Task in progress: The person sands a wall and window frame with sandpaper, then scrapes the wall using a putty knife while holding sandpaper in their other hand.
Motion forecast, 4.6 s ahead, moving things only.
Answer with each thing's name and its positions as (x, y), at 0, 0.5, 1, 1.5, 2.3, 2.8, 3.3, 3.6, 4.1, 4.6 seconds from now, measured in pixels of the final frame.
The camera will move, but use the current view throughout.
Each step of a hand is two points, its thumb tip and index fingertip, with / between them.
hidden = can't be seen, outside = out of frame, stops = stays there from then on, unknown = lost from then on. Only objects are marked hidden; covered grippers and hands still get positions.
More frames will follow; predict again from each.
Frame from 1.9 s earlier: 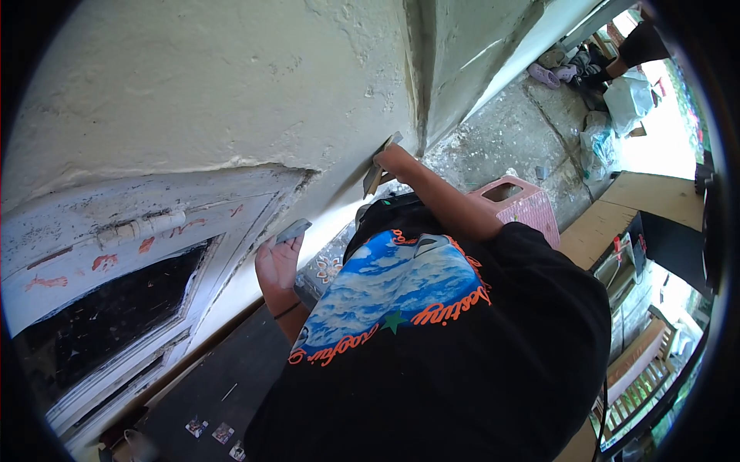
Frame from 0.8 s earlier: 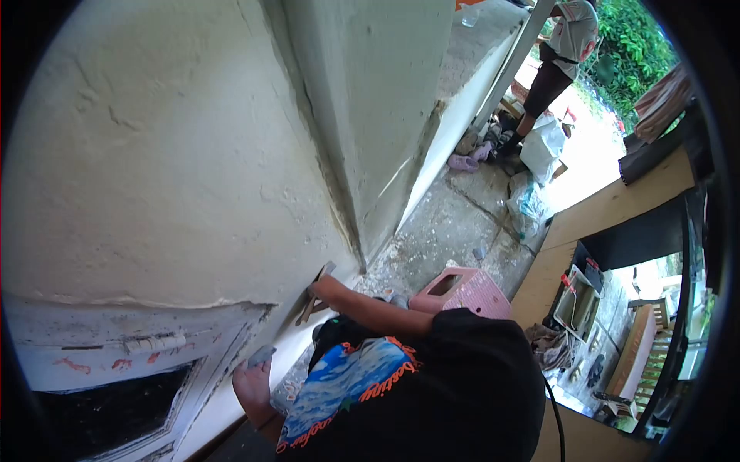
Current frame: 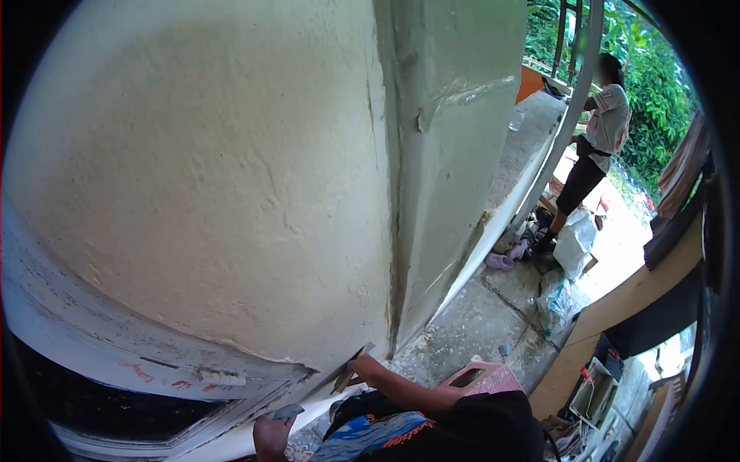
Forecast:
wide metal scraper trowel with wooden handle: (353, 367) (351, 366) (353, 367) (348, 370) (358, 370) (362, 364) (359, 365) (366, 361) (363, 359) (388, 350)
right hand: (348, 364)/(344, 359) (348, 362)/(344, 360) (349, 364)/(346, 360) (343, 367)/(339, 364) (349, 370)/(345, 373) (359, 361)/(355, 362) (355, 363)/(352, 361) (355, 361)/(352, 361) (359, 360)/(358, 354) (388, 361)/(387, 347)

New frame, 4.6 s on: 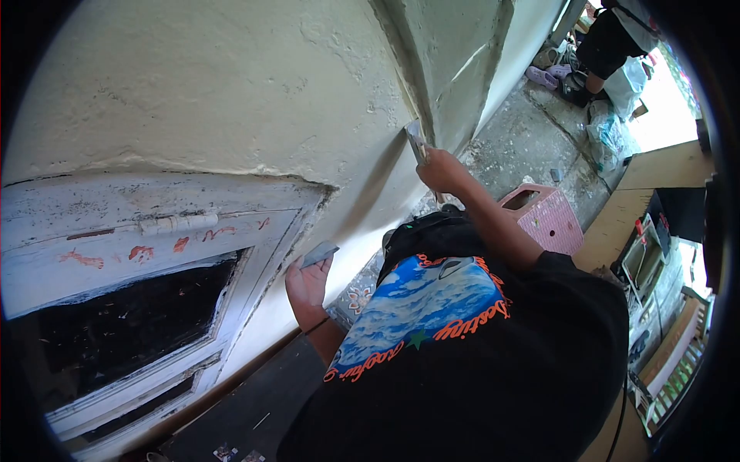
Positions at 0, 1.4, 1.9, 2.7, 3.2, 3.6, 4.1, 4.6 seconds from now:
wide metal scraper trowel with wooden handle: (421, 152) (372, 151) (379, 155) (406, 128) (378, 151) (364, 114) (340, 82) (345, 89)
right hand: (424, 167)/(421, 150) (372, 171)/(362, 136) (367, 166)/(365, 132) (397, 127)/(394, 100) (376, 148)/(372, 140) (355, 107)/(359, 110) (333, 85)/(327, 74) (330, 93)/(326, 78)

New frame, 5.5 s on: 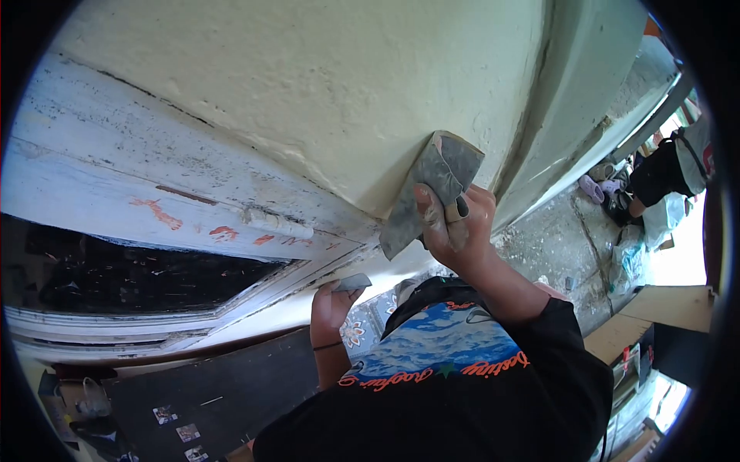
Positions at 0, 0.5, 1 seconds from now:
wide metal scraper trowel with wooden handle: (432, 191) (416, 162) (405, 204)
right hand: (422, 184)/(423, 181) (396, 170)/(400, 150) (403, 209)/(399, 195)

